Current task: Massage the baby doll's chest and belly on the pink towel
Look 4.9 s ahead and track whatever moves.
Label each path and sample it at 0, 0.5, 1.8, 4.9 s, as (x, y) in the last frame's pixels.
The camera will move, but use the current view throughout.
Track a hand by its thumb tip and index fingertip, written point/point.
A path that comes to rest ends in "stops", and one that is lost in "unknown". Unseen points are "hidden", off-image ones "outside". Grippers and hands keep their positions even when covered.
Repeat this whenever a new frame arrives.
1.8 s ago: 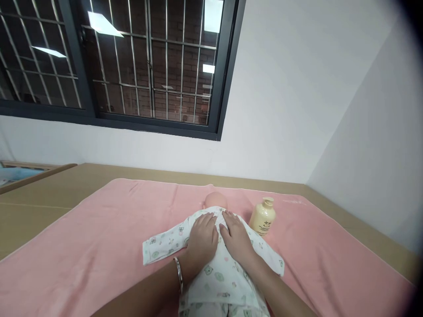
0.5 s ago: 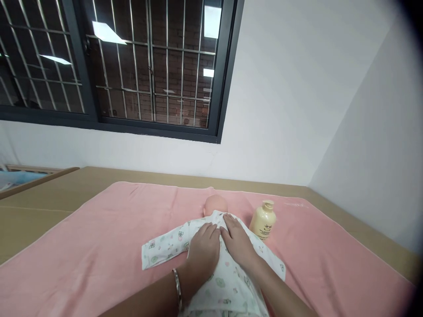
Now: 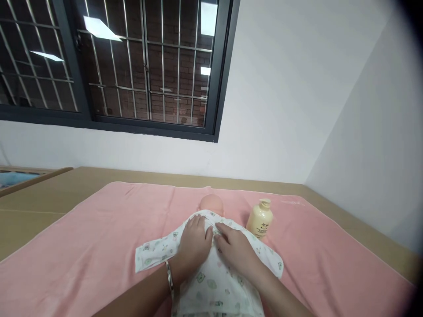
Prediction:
right hand: (220, 233)/(213, 227) (221, 228)/(218, 216) (217, 236)/(216, 222) unknown

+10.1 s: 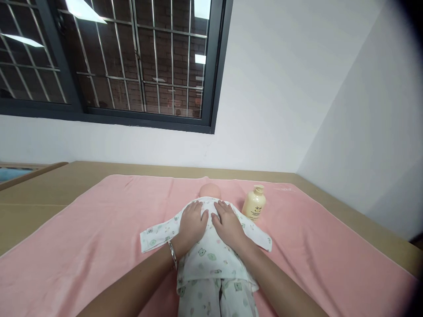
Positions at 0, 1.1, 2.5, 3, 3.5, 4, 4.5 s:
left hand: (206, 210)/(205, 203) (206, 213)/(209, 204) (237, 181)/(247, 186) (234, 180)/(242, 184) (231, 168)/(241, 172) (239, 178)/(246, 183) (232, 179)/(244, 183)

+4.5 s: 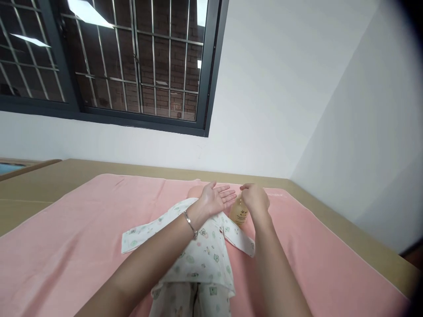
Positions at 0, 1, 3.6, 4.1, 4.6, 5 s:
left hand: (217, 182)/(229, 187) (173, 184)/(180, 182) (158, 246)/(186, 238) unknown
right hand: (246, 194)/(241, 188) (245, 203)/(238, 190) outside/(118, 288) outside/(137, 268) (171, 233)/(168, 220) (196, 218)/(203, 207)

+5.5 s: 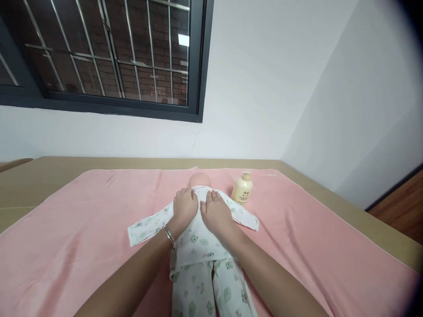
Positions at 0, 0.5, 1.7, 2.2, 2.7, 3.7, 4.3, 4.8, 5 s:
left hand: (192, 193)/(194, 195) (193, 195)/(192, 186) (202, 197)/(201, 193) (203, 203)/(202, 198) (200, 198)/(197, 195) (197, 200)/(196, 193) unknown

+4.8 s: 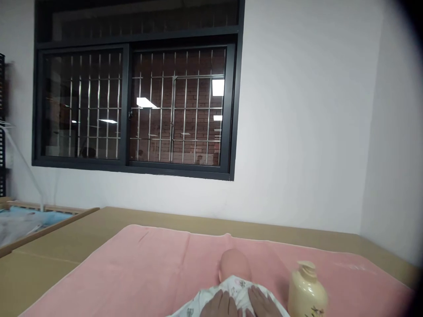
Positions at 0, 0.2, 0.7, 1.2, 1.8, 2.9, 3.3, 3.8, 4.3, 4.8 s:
pale yellow pump bottle: (307, 293) (307, 293) (307, 293) (307, 293) (307, 293) (307, 293) (307, 293) (307, 293) (312, 296) (321, 283)

